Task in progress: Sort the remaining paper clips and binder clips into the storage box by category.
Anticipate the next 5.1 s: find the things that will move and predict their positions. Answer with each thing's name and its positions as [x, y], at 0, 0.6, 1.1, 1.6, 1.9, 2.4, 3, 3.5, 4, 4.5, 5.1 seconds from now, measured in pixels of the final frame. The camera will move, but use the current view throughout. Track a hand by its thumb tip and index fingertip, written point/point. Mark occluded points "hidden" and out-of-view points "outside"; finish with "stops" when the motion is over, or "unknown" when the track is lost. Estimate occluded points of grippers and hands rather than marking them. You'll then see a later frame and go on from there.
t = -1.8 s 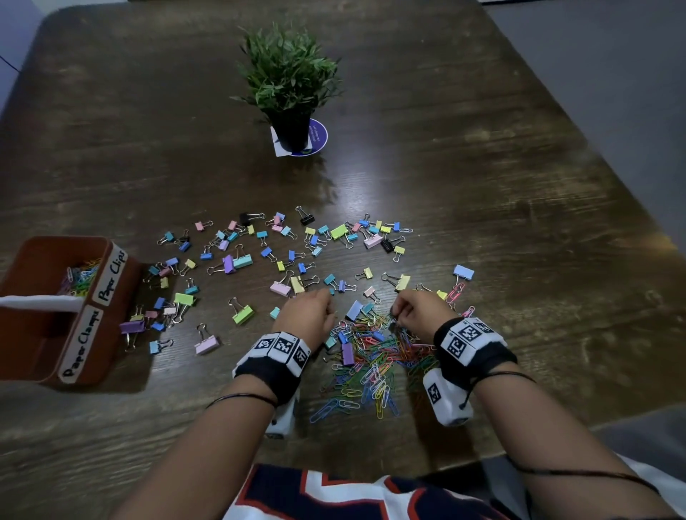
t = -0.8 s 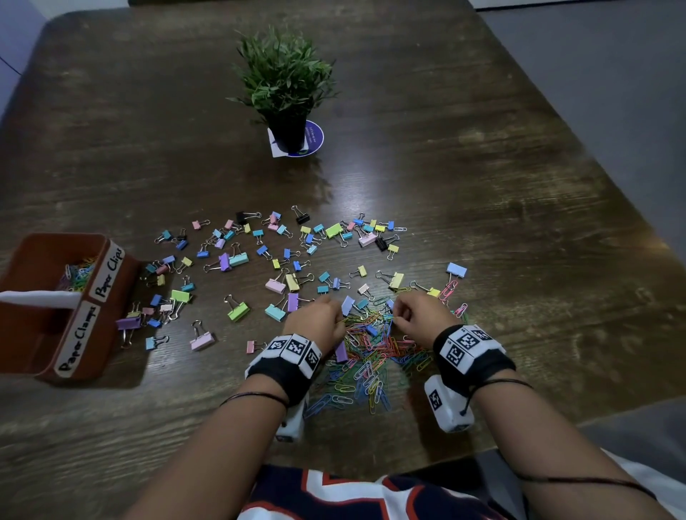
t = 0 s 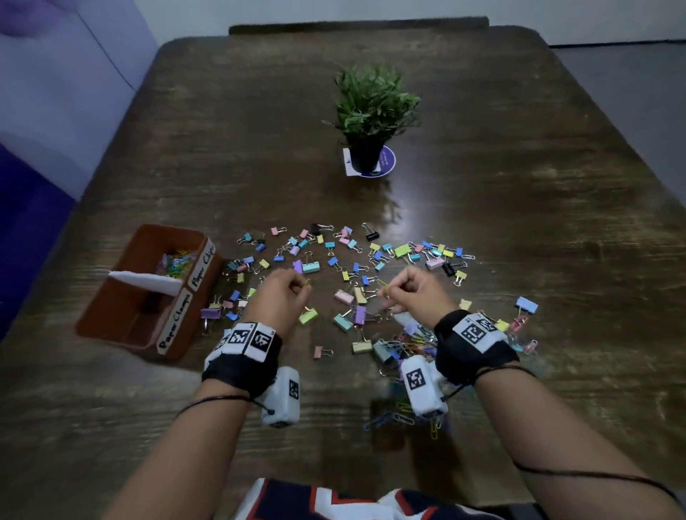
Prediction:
yellow paper clip: [383, 285] [297, 286] [178, 251] hidden hidden hidden hidden hidden hidden hidden hidden
blue paper clip: hidden hidden hidden hidden hidden hidden hidden hidden [441, 324] [391, 285] [298, 281]
left hand: [308, 284]/[306, 288] [145, 253]/[140, 253] [128, 290]/[105, 265] [129, 291]/[106, 266] [185, 287]/[174, 259] [370, 324]/[369, 314] [422, 345]/[419, 332] [413, 345]/[407, 337] [406, 338]/[402, 335] [304, 282]/[299, 283] [149, 253]/[134, 236]
right hand: [388, 290]/[394, 289] [306, 292]/[308, 291] [187, 256]/[187, 258] [196, 259]/[190, 258] [272, 283]/[266, 279] [421, 332]/[417, 331] [442, 346]/[440, 340] [457, 324]/[459, 324] [452, 328]/[450, 326] [400, 291]/[400, 289] [311, 289]/[308, 286]

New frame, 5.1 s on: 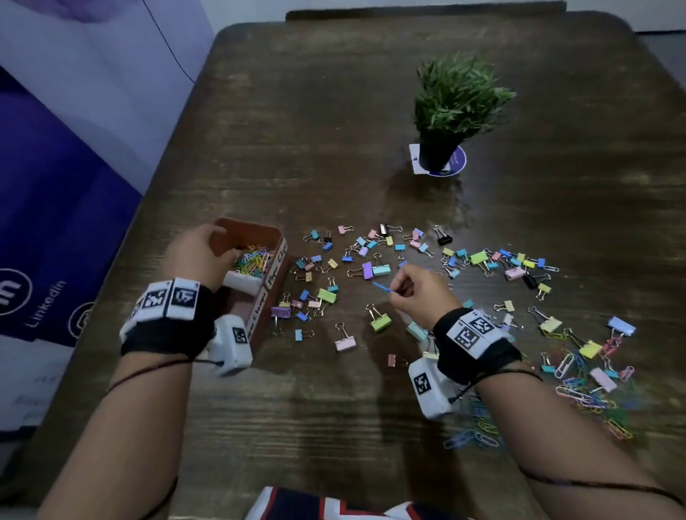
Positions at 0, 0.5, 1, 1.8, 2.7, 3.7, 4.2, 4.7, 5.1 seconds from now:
blue paper clip: [382, 287] [255, 245] hidden hidden hidden hidden hidden hidden hidden
pink paper clip: hidden hidden hidden hidden hidden [605, 351] [557, 353] [554, 344] [554, 344]
left hand: [235, 250]/[218, 232] [226, 286]/[188, 260] [223, 286]/[191, 261] [440, 314]/[430, 308] [466, 349]/[467, 349] [494, 355]/[486, 346] [492, 350]/[489, 349] [489, 346]/[485, 343] [480, 342]/[476, 342]
right hand: [394, 296]/[394, 294] [270, 252]/[266, 249] [276, 256]/[268, 254] [548, 324]/[549, 321] [595, 339]/[591, 336] [612, 347]/[611, 348] [568, 353]/[559, 350] [563, 350]/[556, 344] [564, 352]/[556, 354]

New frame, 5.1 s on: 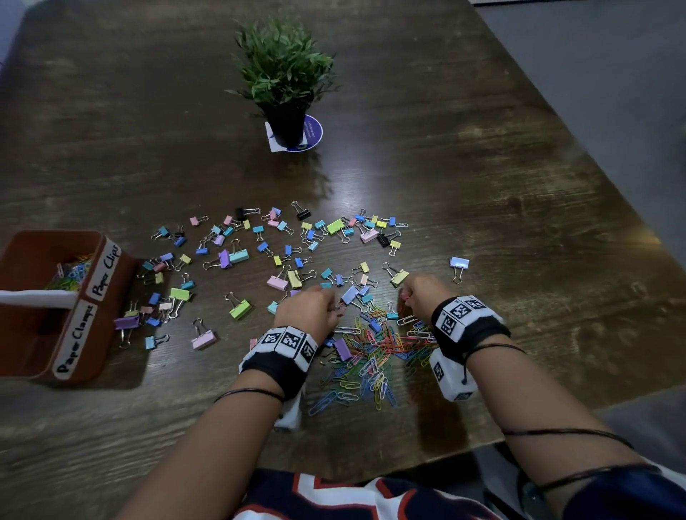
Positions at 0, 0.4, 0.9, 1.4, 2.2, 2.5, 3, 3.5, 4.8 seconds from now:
pink paper clip: [403, 294] [331, 253] [236, 268] [152, 265] hidden hidden hidden hidden hidden
left hand: [333, 307]/[329, 308] [256, 289]/[252, 290] [52, 260]/[45, 257] [14, 309]/outside [12, 311]/outside [37, 298]/[1, 274] [284, 297]/[281, 291] [336, 322]/[324, 314] [312, 326]/[312, 324]
right hand: [411, 299]/[406, 303] [331, 257]/[329, 257] [238, 274]/[235, 273] [152, 274]/[147, 272] [64, 262]/[41, 248] [154, 268]/[143, 271] [342, 293]/[337, 294] [345, 324]/[341, 321] [351, 309]/[343, 302]

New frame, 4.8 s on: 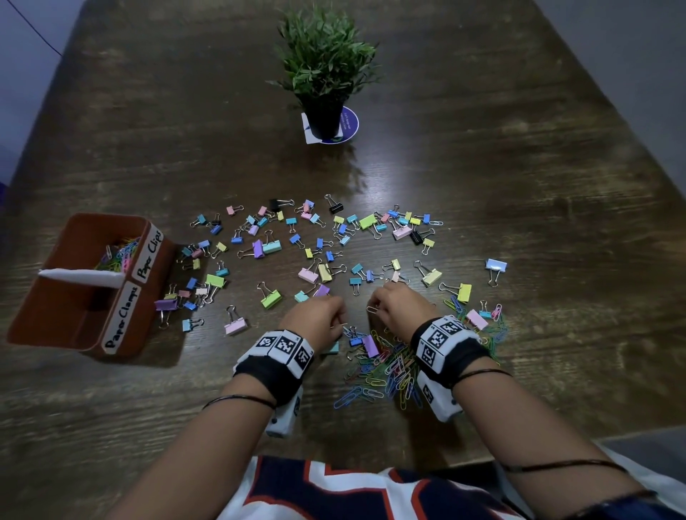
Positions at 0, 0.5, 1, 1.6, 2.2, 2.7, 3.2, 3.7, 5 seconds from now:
light pink paper clip: hidden hidden hidden hidden [335, 336] [337, 339] [335, 342] [309, 328] hidden
left hand: [341, 321]/[342, 319] [344, 328]/[342, 320] [338, 329]/[338, 325] [339, 321]/[338, 319] [344, 341]/[341, 335] [336, 341]/[337, 334] [334, 343]/[333, 338] [308, 328]/[310, 323] [46, 284]/[12, 266]
right hand: [380, 306]/[372, 299] [384, 297]/[377, 294] [384, 299]/[371, 291] [377, 303]/[376, 297] [375, 310]/[364, 312] [369, 308]/[367, 321] [366, 335]/[368, 336] [359, 296]/[360, 301] [198, 244]/[194, 251]

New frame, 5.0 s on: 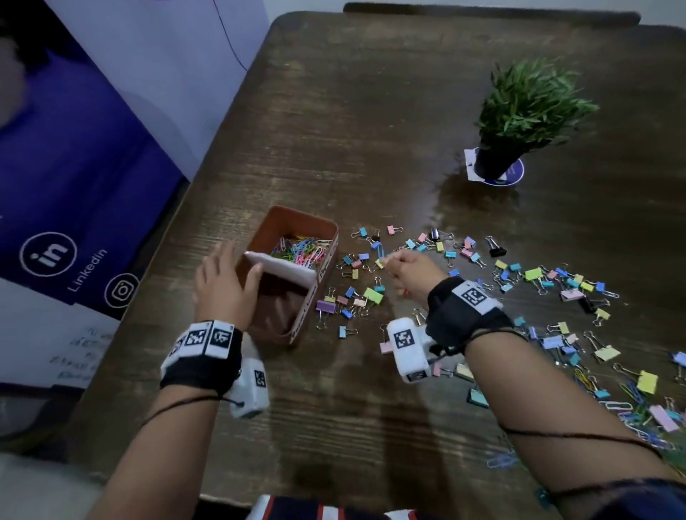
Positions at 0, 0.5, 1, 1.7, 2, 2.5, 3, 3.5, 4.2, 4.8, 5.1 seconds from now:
blue paper clip: [381, 252] [275, 225] hidden hidden hidden hidden hidden hidden hidden hidden hidden
yellow paper clip: hidden hidden hidden hidden hidden hidden [553, 392] [548, 398] [538, 394] [530, 391] [542, 375]
large purple binder clip: [533, 415] [533, 415] [533, 415] [533, 415] [533, 415] [526, 421] hidden hidden [490, 392] stops
left hand: [255, 265]/[230, 242] [262, 275]/[239, 249] [269, 276]/[246, 249] [501, 370]/[496, 362] [527, 402]/[521, 394] [546, 426]/[539, 411] [532, 406]/[524, 390] [530, 408]/[527, 400] [513, 383]/[511, 378] [516, 424]/[514, 419] [514, 417]/[505, 411]
right hand: [384, 261]/[384, 267] [286, 224]/[286, 228] [348, 244]/[335, 240] [578, 377]/[570, 375] [563, 409]/[559, 402] [551, 406]/[546, 403] [560, 400]/[568, 400] [552, 404]/[560, 401] [539, 395]/[522, 389] [537, 395]/[550, 397] [549, 379]/[556, 381]

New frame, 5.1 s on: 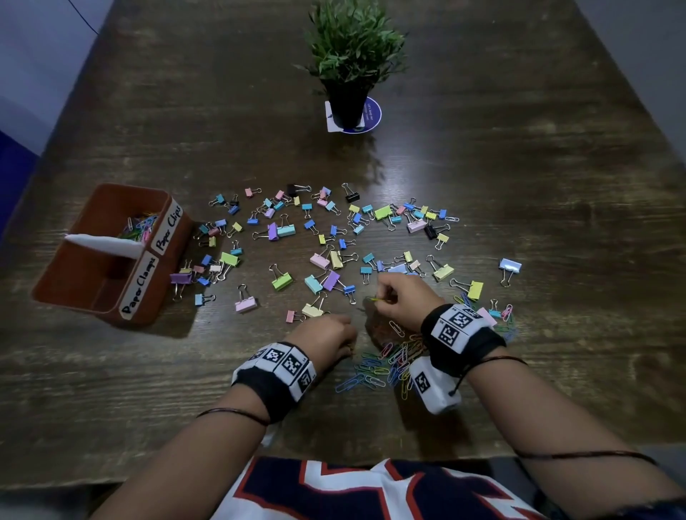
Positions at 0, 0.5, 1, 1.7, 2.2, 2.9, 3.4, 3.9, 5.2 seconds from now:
yellow paper clip: [373, 300] [313, 258] [277, 260] [114, 210] hidden hidden hidden hidden hidden
blue paper clip: hidden hidden hidden hidden hidden [347, 344] [347, 344] hidden [333, 357]
left hand: [354, 343]/[350, 340] [237, 240]/[235, 238] [122, 205]/[117, 191] [82, 253]/[63, 228] [97, 254]/[68, 224] [336, 339]/[337, 326] [326, 375]/[330, 366] [344, 348]/[341, 342] [331, 357]/[331, 355]
right hand: [381, 303]/[383, 303] [320, 262]/[324, 262] [283, 267]/[286, 267] [125, 214]/[115, 213] [176, 222]/[167, 220] [380, 324]/[380, 319] [382, 335]/[383, 335] [378, 353]/[365, 344] [366, 337]/[363, 335]

